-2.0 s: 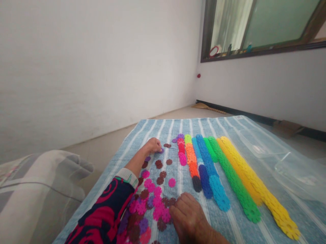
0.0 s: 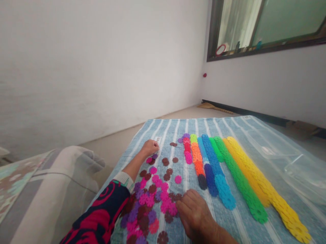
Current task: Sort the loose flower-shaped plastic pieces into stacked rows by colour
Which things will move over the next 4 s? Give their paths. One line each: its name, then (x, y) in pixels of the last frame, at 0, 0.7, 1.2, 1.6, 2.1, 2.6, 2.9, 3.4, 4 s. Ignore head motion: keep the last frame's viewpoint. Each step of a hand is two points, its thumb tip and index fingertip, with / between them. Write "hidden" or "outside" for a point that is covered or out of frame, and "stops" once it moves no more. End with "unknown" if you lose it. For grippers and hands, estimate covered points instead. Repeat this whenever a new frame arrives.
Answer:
purple flower piece: (154, 157) (155, 158) (156, 159) (174, 143) (181, 139) stops
left hand: (157, 150)/(158, 151) (155, 159)/(154, 159) (156, 159)/(154, 158) (174, 142)/(172, 142) (179, 139)/(179, 139) (163, 146)/(164, 147) (149, 160)/(149, 160) (140, 180)/(137, 180) (137, 187)/(135, 184)

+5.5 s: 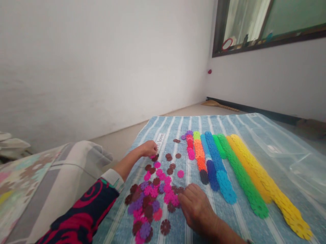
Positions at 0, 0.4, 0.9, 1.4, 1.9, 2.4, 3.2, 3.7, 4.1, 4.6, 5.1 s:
purple flower piece: hidden hidden hidden (156, 168) (171, 146) (185, 136) stops
left hand: (155, 155)/(156, 156) (144, 174)/(141, 177) (153, 166)/(153, 169) (158, 166)/(153, 166) (170, 147)/(173, 147) (182, 139)/(185, 137) (182, 137)/(183, 136) (181, 140)/(181, 138) (182, 138)/(181, 137) (172, 140)/(172, 140) (143, 178)/(141, 181)

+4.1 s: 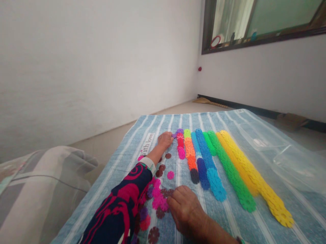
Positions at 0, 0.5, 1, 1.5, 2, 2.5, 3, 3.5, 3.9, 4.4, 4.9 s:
purple flower piece: hidden hidden (131, 194) (133, 194) (132, 182) (172, 138) (173, 137) stops
left hand: (172, 138)/(172, 137) (161, 141)/(162, 141) (129, 185)/(127, 189) (129, 199)/(127, 197) (130, 185)/(126, 185) (168, 141)/(169, 142) (171, 138)/(171, 139) (170, 138)/(172, 137) (159, 142)/(162, 143) (135, 173)/(137, 175) (131, 194)/(133, 197)

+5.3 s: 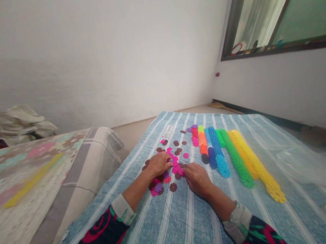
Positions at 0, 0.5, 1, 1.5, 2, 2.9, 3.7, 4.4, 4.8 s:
purple flower piece: (171, 162) (171, 162) (180, 139) (189, 128) stops
left hand: (171, 163)/(168, 165) (169, 162)/(169, 164) (178, 140)/(179, 141) (186, 129)/(188, 130) (183, 131)/(185, 132) (155, 166)/(154, 168) (159, 157)/(159, 160) (167, 161)/(165, 161) (168, 160)/(167, 160)
right hand: (185, 173)/(184, 176) (186, 172)/(185, 176) (189, 179)/(182, 174) (185, 174)/(181, 173) (187, 175)/(182, 173) stops

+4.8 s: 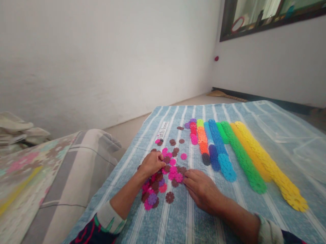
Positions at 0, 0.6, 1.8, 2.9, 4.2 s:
purple flower piece: (164, 164) (164, 147) (186, 123) (186, 125) hidden
purple flower piece: hidden hidden hidden (153, 172) (186, 123)
left hand: (164, 164)/(162, 163) (162, 149)/(160, 150) (181, 126)/(182, 126) (150, 175)/(148, 174) (183, 126)/(183, 128)
right hand: (187, 185)/(181, 186) (187, 184)/(181, 185) (184, 183)/(177, 180) (187, 185)/(182, 187) (184, 184)/(179, 181)

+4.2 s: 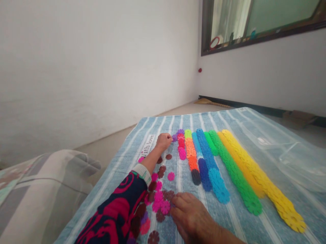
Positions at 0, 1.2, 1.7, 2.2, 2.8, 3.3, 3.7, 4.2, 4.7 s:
pink flower piece: hidden hidden hidden hidden (148, 202) (154, 180) (182, 158) stops
left hand: (171, 140)/(172, 142) (140, 191)/(138, 196) (146, 203)/(148, 202) (147, 205)/(152, 196) (146, 207)/(147, 205) (153, 181)/(150, 182) (178, 160)/(178, 160) (180, 158)/(181, 159) (171, 173)/(171, 173)
right hand: (174, 218)/(167, 215) (178, 219)/(171, 223) (177, 220)/(172, 223) (176, 219)/(172, 223) (177, 219)/(172, 223) (177, 219)/(172, 222) (177, 218)/(171, 219) stops

